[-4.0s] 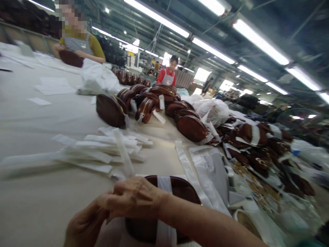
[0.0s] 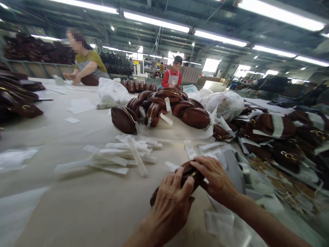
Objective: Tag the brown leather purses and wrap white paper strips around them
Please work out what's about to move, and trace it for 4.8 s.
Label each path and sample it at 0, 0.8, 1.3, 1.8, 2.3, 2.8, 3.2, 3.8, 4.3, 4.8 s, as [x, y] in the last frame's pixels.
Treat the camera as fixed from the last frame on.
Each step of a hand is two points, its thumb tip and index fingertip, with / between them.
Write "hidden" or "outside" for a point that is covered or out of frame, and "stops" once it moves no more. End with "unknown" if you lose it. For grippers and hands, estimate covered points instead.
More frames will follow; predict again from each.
oval brown leather purse: [180, 184] [182, 192] [177, 188] [179, 187] [178, 207] [175, 210] [170, 208] [173, 211] [168, 210] [169, 209]
narrow folded white paper strip: [137, 156] [137, 156] [137, 156] [137, 156] [137, 156] [137, 156] [133, 160] [166, 197] [170, 199] [184, 193]
left hand: [187, 191]/[191, 177] [181, 186]/[184, 179] [183, 187]/[182, 182] [183, 179]/[179, 177] [186, 197]/[184, 187] [166, 203]/[168, 204] [168, 208]/[168, 195] [169, 220]/[170, 208] [174, 206]/[172, 195] [175, 201]/[170, 186]
right hand: [197, 178]/[191, 168] [194, 202]/[191, 183] [188, 187]/[187, 181] [186, 182]/[190, 171] [187, 201]/[191, 192] [168, 163]/[166, 165] [137, 170]/[140, 169] [195, 196]/[183, 192] [196, 203]/[185, 187] [212, 186]/[204, 177]

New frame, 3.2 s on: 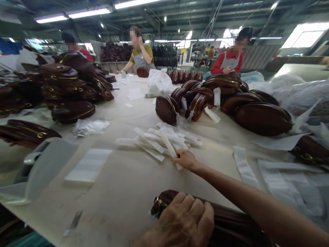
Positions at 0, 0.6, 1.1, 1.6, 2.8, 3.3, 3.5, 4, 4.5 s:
oval brown leather purse: [211, 223] [217, 231] [216, 233] [224, 235] [225, 234] [211, 223] [193, 199] [224, 221] [216, 217]
narrow folded white paper strip: [171, 149] [214, 212] [218, 217] [237, 219] [233, 217] [216, 197] [198, 158] hidden hidden
long white paper strip: hidden hidden hidden [281, 195] [242, 189] [246, 198] [226, 198] [200, 246] [211, 164]
left hand: [212, 225]/[213, 208] [213, 242]/[215, 228] [220, 227]/[219, 212] [222, 222]/[217, 199] [220, 221]/[216, 200] [205, 204]/[200, 186] [190, 175]/[186, 163] [243, 200]/[224, 194] [233, 201]/[222, 197]
right hand: [173, 159]/[176, 160] [264, 238]/[241, 220] outside/[241, 212] [291, 233]/[272, 210] [255, 235]/[258, 226] [275, 229]/[267, 230] [241, 230]/[237, 232] outside/[209, 237] outside

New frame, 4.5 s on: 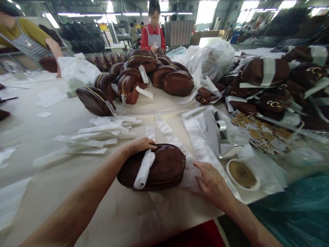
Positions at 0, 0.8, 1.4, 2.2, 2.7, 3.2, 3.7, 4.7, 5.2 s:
long white paper strip: [151, 134] [151, 134] [151, 134] [151, 134] [151, 134] [149, 134] [147, 137] [139, 155] [140, 153]
long white paper strip: [182, 154] [190, 160] [196, 168] [188, 155] [195, 164] stops
left hand: [159, 149]/[157, 152] [161, 149]/[158, 152] [160, 149]/[158, 152] [157, 149]/[154, 153] [157, 150]/[153, 153] [148, 148]/[143, 152] [149, 150]/[145, 145] [142, 151]/[145, 149] [140, 151]/[145, 148]
right hand: [201, 177]/[192, 166] [217, 183]/[215, 193] [224, 184]/[212, 180] [175, 138]/[171, 134] [166, 134]/[163, 135] [151, 139]/[150, 132] [148, 132]/[150, 134] [139, 157]/[137, 152] [144, 161]/[140, 165]

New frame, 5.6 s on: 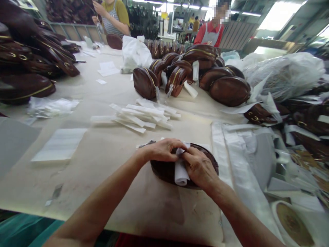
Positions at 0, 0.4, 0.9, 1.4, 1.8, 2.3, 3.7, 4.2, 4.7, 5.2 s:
oval brown leather purse: [184, 165] [184, 165] [184, 165] [186, 166] [186, 166] [187, 166] [186, 158] stops
long white paper strip: [184, 148] [185, 149] [185, 153] [186, 154] [187, 154] [187, 154] [191, 147] stops
short white paper strip: [239, 128] [239, 128] [239, 128] [239, 128] [239, 128] [239, 128] [239, 128] [239, 128] [239, 122] [194, 197]
left hand: [176, 156]/[188, 149] [181, 166]/[187, 158] [180, 168]/[185, 167] [174, 183]/[186, 165] [177, 174]/[187, 164] [181, 178]/[191, 169] [184, 173]/[199, 169] unknown
right hand: [187, 159]/[180, 160] [185, 158]/[181, 159] [202, 207]/[194, 200] [191, 218]/[180, 210] [183, 221]/[171, 217] [179, 218]/[170, 215] [211, 184]/[202, 175] [253, 133]/[245, 132] [247, 122]/[243, 119] [195, 216]/[181, 201]

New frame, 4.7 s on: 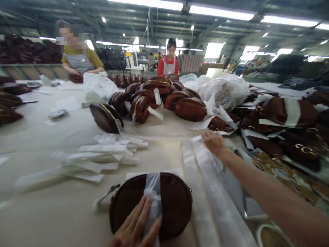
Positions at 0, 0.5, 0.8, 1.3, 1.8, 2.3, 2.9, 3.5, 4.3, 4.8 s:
short white paper strip: [203, 138] outside outside [154, 244] [156, 245] [145, 244] stops
right hand: [207, 139]/[204, 136] outside outside outside outside [160, 242]/[148, 224] [159, 209]/[153, 203] [157, 204]/[151, 201] [156, 220]/[148, 215] outside

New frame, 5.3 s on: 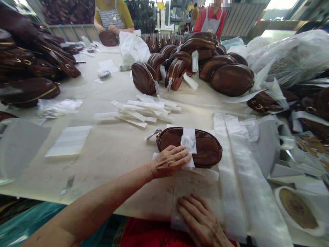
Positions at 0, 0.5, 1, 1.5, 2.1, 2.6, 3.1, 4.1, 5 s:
long white paper strip: [189, 140] [190, 140] [187, 159] [186, 157] [189, 144] [189, 143] [190, 140] [192, 141] [195, 143]
left hand: [184, 163]/[191, 157] [188, 171]/[189, 162] [184, 166]/[189, 162] [184, 165]/[189, 161] [181, 174]/[190, 162] [187, 166]/[190, 154] [191, 156]/[194, 148] [194, 158]/[196, 149] [193, 155]/[199, 151]
right hand: [193, 217]/[178, 207] [189, 214]/[179, 208] [196, 217]/[182, 210] [192, 209]/[179, 206] [199, 152]/[193, 151] [192, 138]/[193, 145] [193, 138]/[194, 146] [195, 137]/[195, 143] [305, 160]/[299, 164]

